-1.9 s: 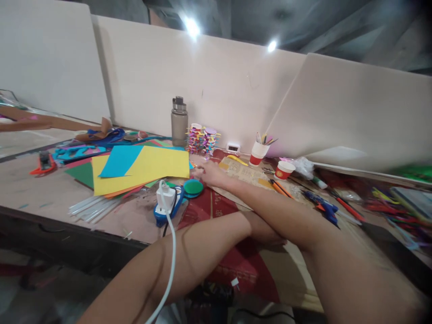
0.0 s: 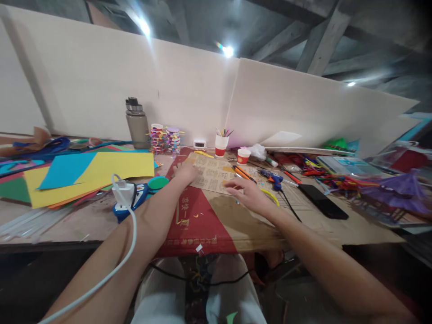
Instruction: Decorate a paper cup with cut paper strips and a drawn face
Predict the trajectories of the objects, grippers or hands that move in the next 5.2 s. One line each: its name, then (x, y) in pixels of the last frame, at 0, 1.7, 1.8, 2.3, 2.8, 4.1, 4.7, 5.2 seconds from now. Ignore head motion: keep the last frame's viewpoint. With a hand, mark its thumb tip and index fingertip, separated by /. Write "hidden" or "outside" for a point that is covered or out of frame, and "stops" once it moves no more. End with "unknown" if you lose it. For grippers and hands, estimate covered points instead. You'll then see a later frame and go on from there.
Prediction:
blue hot glue gun: (273, 179) (283, 173) (282, 174) (276, 177) stops
right hand: (228, 191)/(223, 190) (281, 179)/(286, 177) (284, 180)/(290, 179) (281, 182)/(284, 180) (258, 174)/(253, 171) (254, 169)/(251, 170) stops

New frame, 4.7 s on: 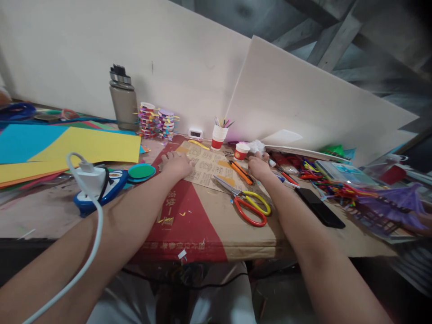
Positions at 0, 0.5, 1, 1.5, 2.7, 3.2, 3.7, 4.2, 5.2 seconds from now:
red and yellow handled scissors: (243, 198) (243, 198) (243, 198) (240, 196) (266, 188) (264, 190) (262, 188) stops
right hand: (252, 167)/(248, 169) (250, 169)/(249, 169) (251, 166)/(250, 168) (246, 208)/(243, 198) (267, 195)/(264, 180) (264, 192)/(269, 189) (264, 191)/(267, 190) unknown

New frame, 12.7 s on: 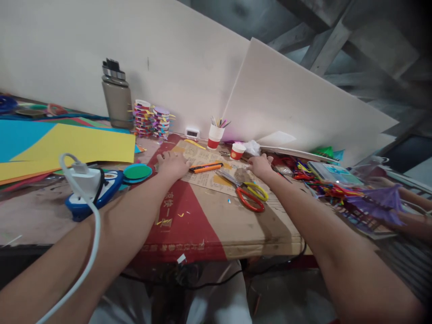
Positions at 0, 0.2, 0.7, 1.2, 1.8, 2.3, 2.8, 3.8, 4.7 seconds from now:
crumpled clear tape scrap: hidden hidden hidden (251, 156) (220, 201) (198, 209) (207, 192) (221, 166) (217, 206)
left hand: (189, 161)/(179, 157) (188, 162)/(178, 157) (188, 162)/(178, 158) (188, 161)/(179, 158) (190, 162)/(179, 156) (190, 162)/(180, 157) (189, 162)/(179, 157) (222, 166)/(218, 167) (223, 212)/(223, 210)
right hand: (248, 168)/(249, 166) (249, 167)/(247, 167) (248, 163)/(248, 163) (251, 156)/(250, 157) (221, 203)/(214, 202) (199, 206)/(195, 207) (214, 195)/(197, 199) (226, 169)/(226, 158) (227, 167)/(227, 163)

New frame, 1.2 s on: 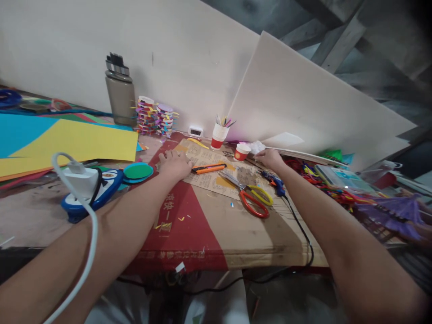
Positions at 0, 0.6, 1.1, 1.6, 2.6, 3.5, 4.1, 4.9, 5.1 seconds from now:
crumpled clear tape scrap: (257, 157) (223, 206) (200, 212) (210, 195) (225, 168) (220, 212) (213, 265) (220, 274) (213, 274)
left hand: (191, 161)/(181, 156) (193, 161)/(182, 155) (192, 162)/(183, 156) (191, 162)/(182, 156) (226, 168)/(222, 168) (226, 218)/(227, 216) (218, 271)/(220, 275) (231, 273)/(219, 278) (221, 276)/(217, 274)
right hand: (256, 157)/(255, 158) (224, 208)/(217, 207) (200, 209)/(196, 210) (217, 198)/(199, 201) (230, 171)/(230, 159) (232, 169)/(232, 165) (227, 173)/(226, 168) (218, 182)/(219, 180) (218, 181)/(221, 182)

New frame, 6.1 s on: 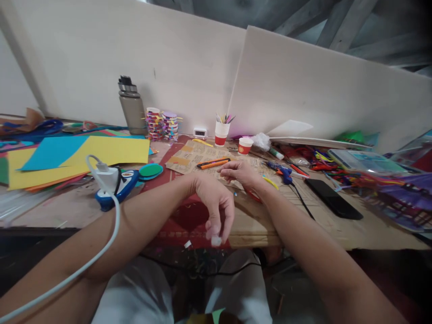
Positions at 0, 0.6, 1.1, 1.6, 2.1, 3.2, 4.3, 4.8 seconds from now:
crumpled clear tape scrap: (216, 240) (225, 257) (200, 223) (227, 153) (232, 156) hidden hidden hidden
left hand: (219, 240)/(220, 250) (223, 264)/(226, 249) (216, 219)/(225, 220) (230, 148)/(222, 151) (232, 154)/(225, 155) (218, 153)/(214, 157) (219, 160)/(216, 164) (223, 166)/(222, 170)
right hand: (219, 173)/(218, 172) (217, 187)/(214, 187) (222, 220)/(218, 213) (223, 167)/(226, 159) (229, 160)/(230, 156) (192, 264)/(180, 218) (187, 290)/(193, 276) (256, 167)/(253, 171)

